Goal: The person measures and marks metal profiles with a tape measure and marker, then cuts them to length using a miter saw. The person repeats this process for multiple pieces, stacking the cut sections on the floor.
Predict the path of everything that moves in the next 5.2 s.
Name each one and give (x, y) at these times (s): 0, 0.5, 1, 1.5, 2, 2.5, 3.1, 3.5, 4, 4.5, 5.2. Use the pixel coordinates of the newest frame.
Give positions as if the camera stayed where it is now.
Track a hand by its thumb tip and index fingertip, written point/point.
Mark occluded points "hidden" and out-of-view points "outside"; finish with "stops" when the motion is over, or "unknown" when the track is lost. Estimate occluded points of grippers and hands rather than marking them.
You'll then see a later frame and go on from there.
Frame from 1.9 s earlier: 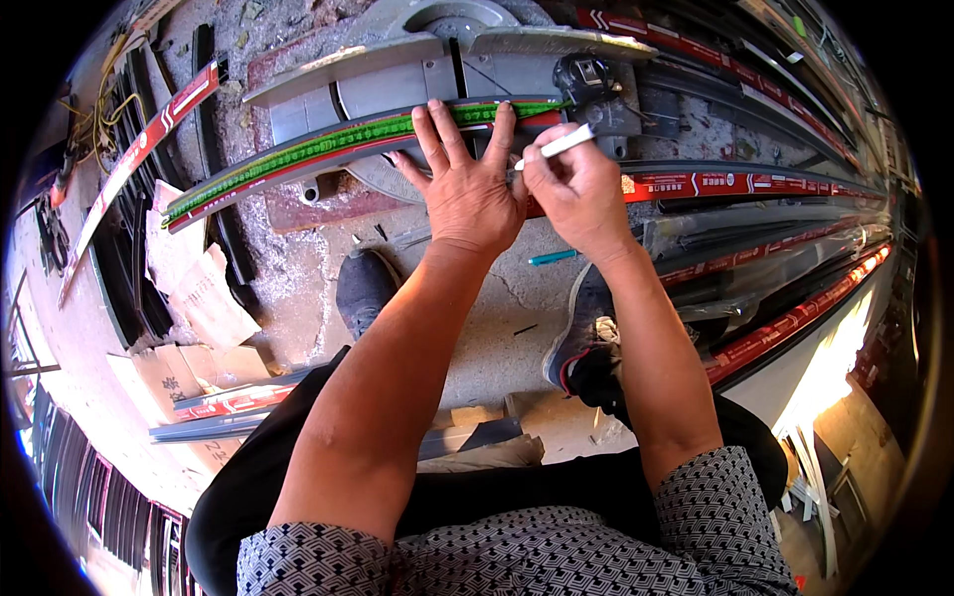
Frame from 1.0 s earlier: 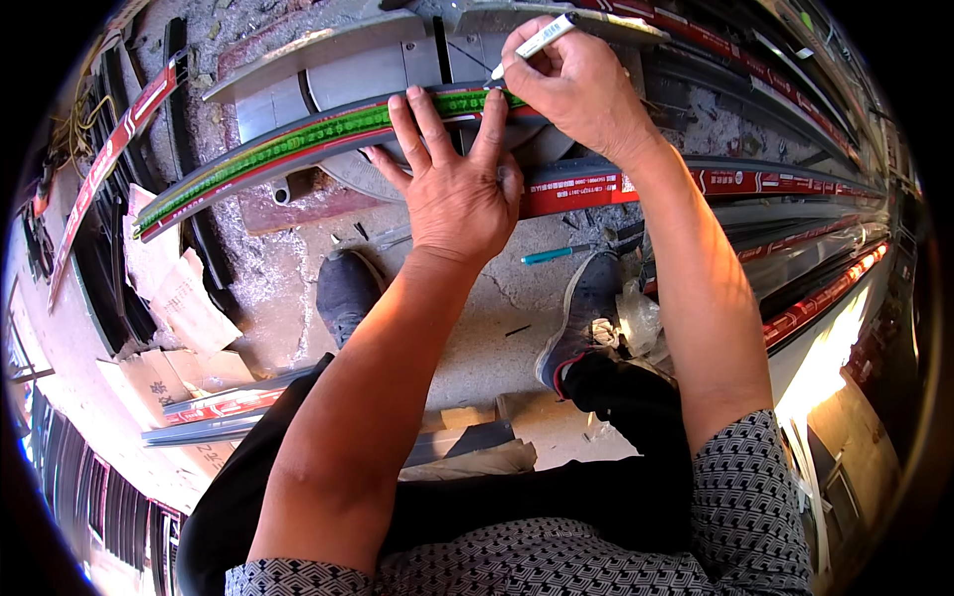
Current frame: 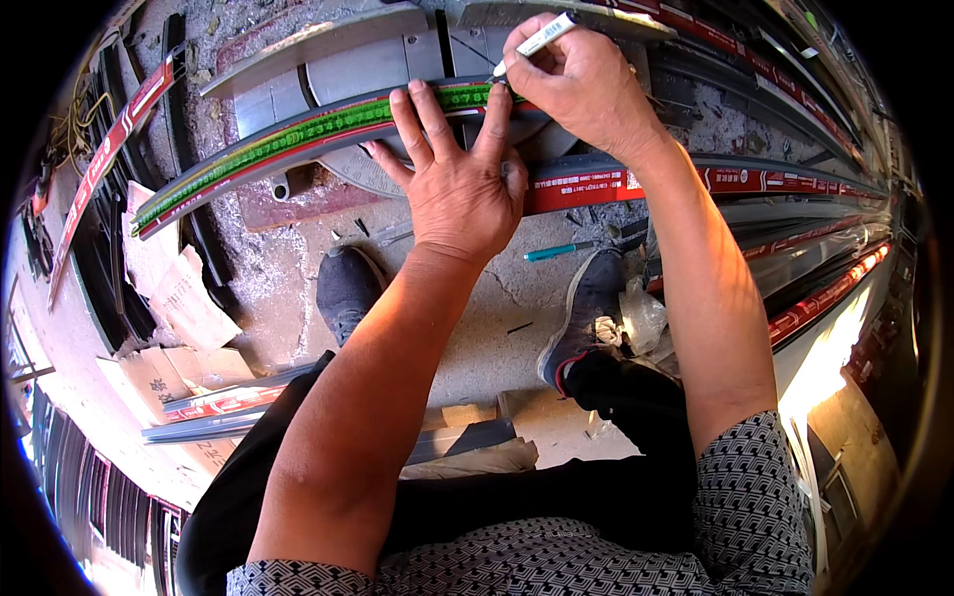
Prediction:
white marker pen: (538, 40) (536, 40) (551, 37) (594, 131) (545, 170) (536, 156) (560, 134) (554, 130) (569, 254) (542, 235) (542, 235)
right hand: (508, 63)/(512, 56) (511, 58)/(520, 54) (520, 49)/(526, 53) (562, 142)/(565, 132) (514, 176)/(525, 160) (502, 162)/(518, 156) (536, 132)/(546, 132) (536, 127)/(546, 131) (566, 245)/(565, 255) (611, 82)/(643, 77) (568, 63)/(628, 56)

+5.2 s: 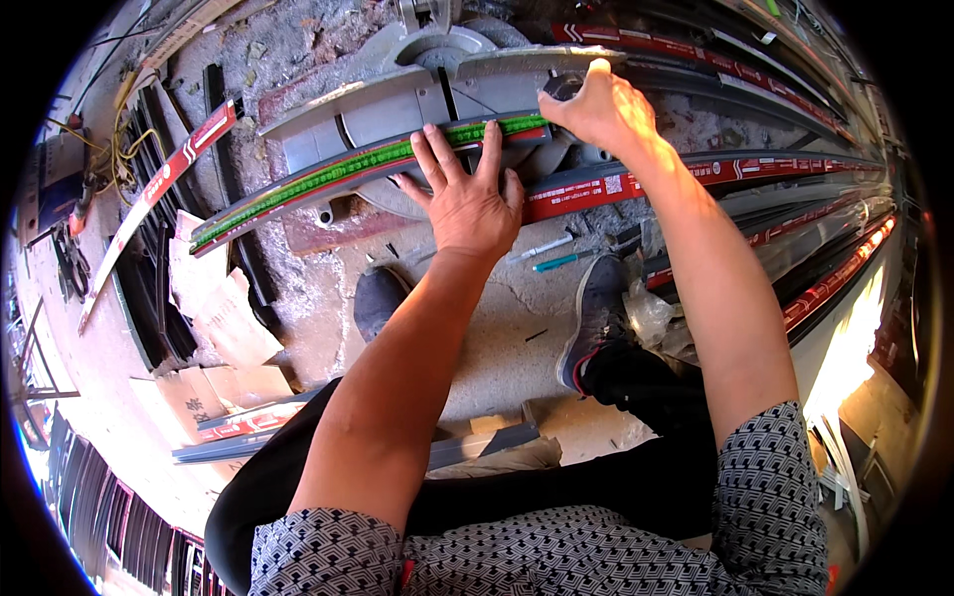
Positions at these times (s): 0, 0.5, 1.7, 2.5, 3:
black tape measure with green tape: (566, 92) (581, 110) (534, 265) (530, 260) (527, 256)
long gray metal profile with red film: (358, 177) (356, 180) (352, 174) (346, 180) (333, 165)
left hand: (511, 176)/(492, 127) (496, 175)/(469, 123) (288, 202)/(291, 170) (288, 216)/(276, 200) (268, 211)/(255, 191)
right hand: (546, 98)/(596, 83) (557, 117)/(608, 104) (512, 270)/(549, 248) (510, 264)/(533, 251) (506, 261)/(532, 247)

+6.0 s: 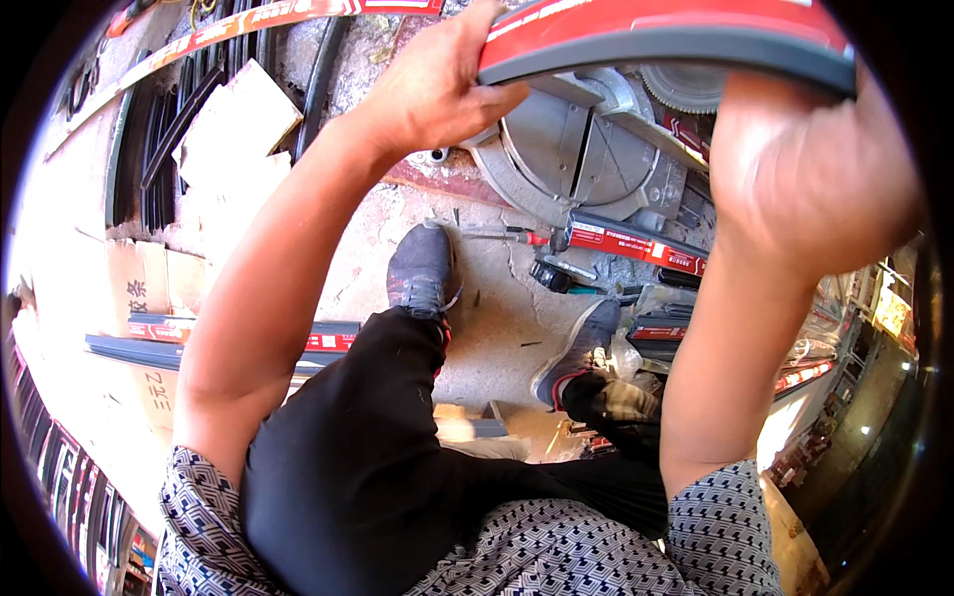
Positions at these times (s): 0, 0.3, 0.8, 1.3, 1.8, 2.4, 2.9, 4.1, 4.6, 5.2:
long gray metal profile with red film: (596, 33) (539, 106) (485, 127) (489, 105) (489, 91) (485, 88) (486, 89) (472, 90) stops
miter saw with teal handle: (593, 112) (593, 112) (593, 112) (593, 112) (593, 112) (593, 112) (593, 112) (593, 112) (635, 122) (702, 144)
left hand: (512, 85)/(529, 22) (430, 119)/(421, 87) (396, 136)/(379, 104) (431, 93)/(379, 88) (429, 81)/(384, 72) (427, 81)/(391, 64) (433, 81)/(391, 68) (451, 89)/(391, 79) stops

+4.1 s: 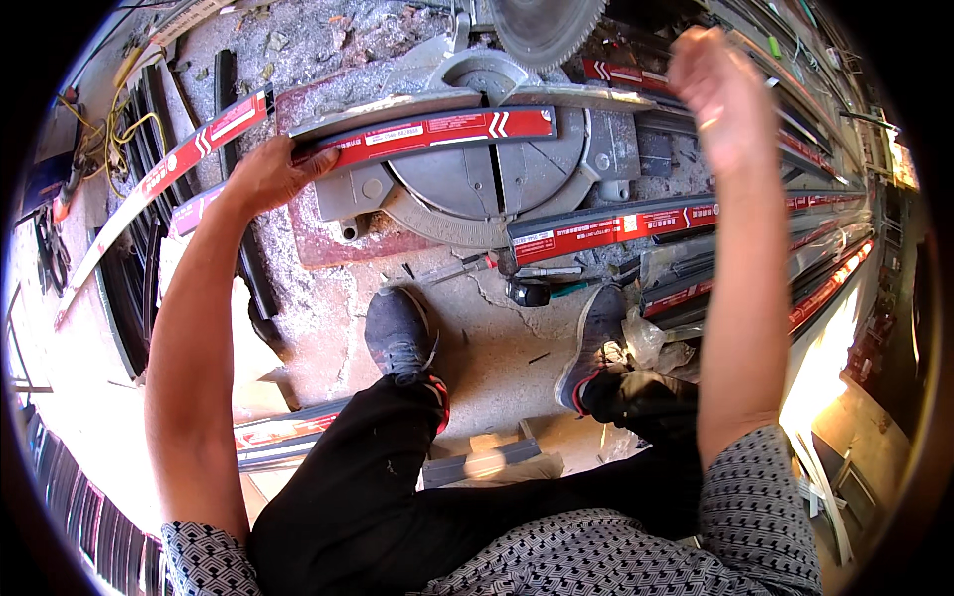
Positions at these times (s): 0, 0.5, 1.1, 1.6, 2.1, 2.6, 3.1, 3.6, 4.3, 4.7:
miter saw with teal handle: (486, 80) (510, 91) (561, 116) (548, 146) stops

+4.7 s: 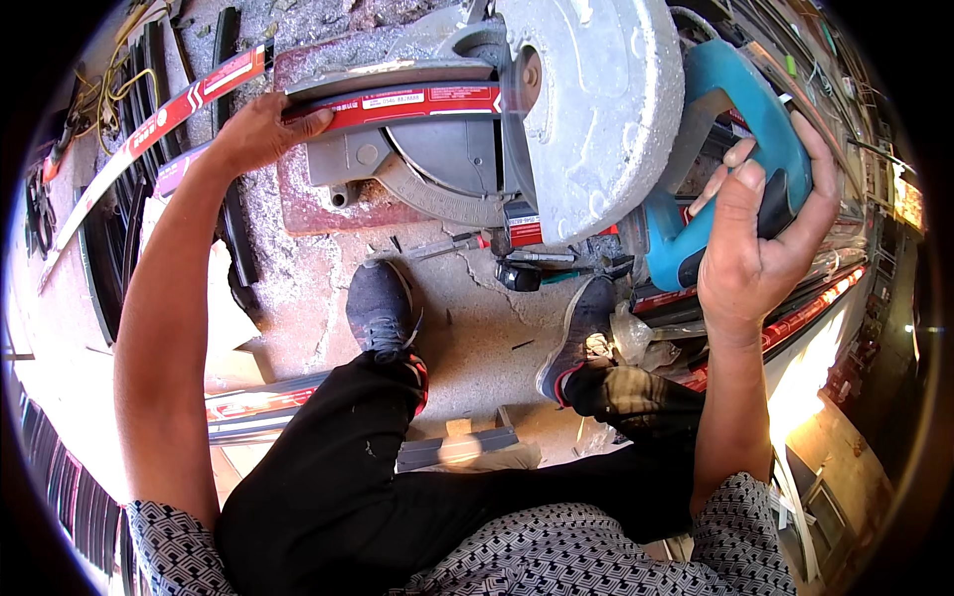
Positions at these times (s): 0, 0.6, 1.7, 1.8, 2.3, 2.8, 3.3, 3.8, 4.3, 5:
right hand: (745, 159)/(792, 121) (743, 162)/(790, 121) (741, 170)/(788, 130) (741, 169)/(787, 129) (735, 175)/(785, 135) (714, 185)/(768, 144) (697, 199)/(753, 163) (690, 204)/(750, 169) (678, 211)/(738, 181) (747, 156)/(792, 116)

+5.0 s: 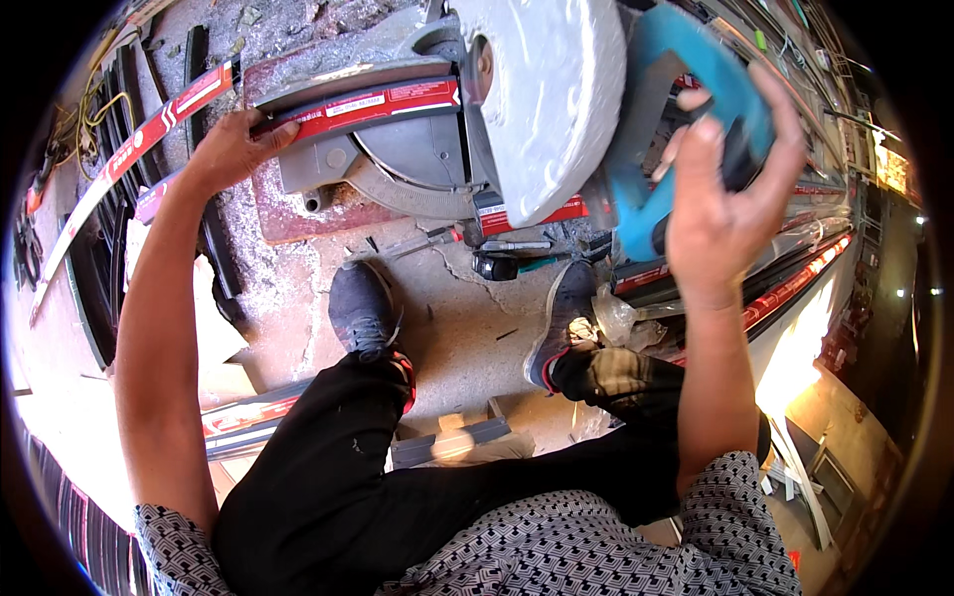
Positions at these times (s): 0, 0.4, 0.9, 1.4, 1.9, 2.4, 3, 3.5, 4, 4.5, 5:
long gray metal profile with red film: (320, 116) (305, 139) (322, 171) (308, 193) (278, 210) (256, 256) (265, 283) (256, 272) (226, 266) stops
short red and gray profile offcut: hidden (493, 104) (493, 104) (493, 104) (480, 126) (520, 152) (773, 1) hidden hidden hidden hidden
miter saw with teal handle: (519, 107) (525, 49) (486, 50) (467, 52) stops
left hand: (298, 130)/(265, 135) (298, 147)/(263, 162) (318, 172)/(278, 187) (294, 200)/(265, 220) (256, 229)/(248, 258) (261, 302)/(248, 289) (279, 321)/(262, 321) (268, 312)/(250, 300) (219, 303)/(208, 292) (212, 294)/(197, 269) (214, 300)/(200, 263)

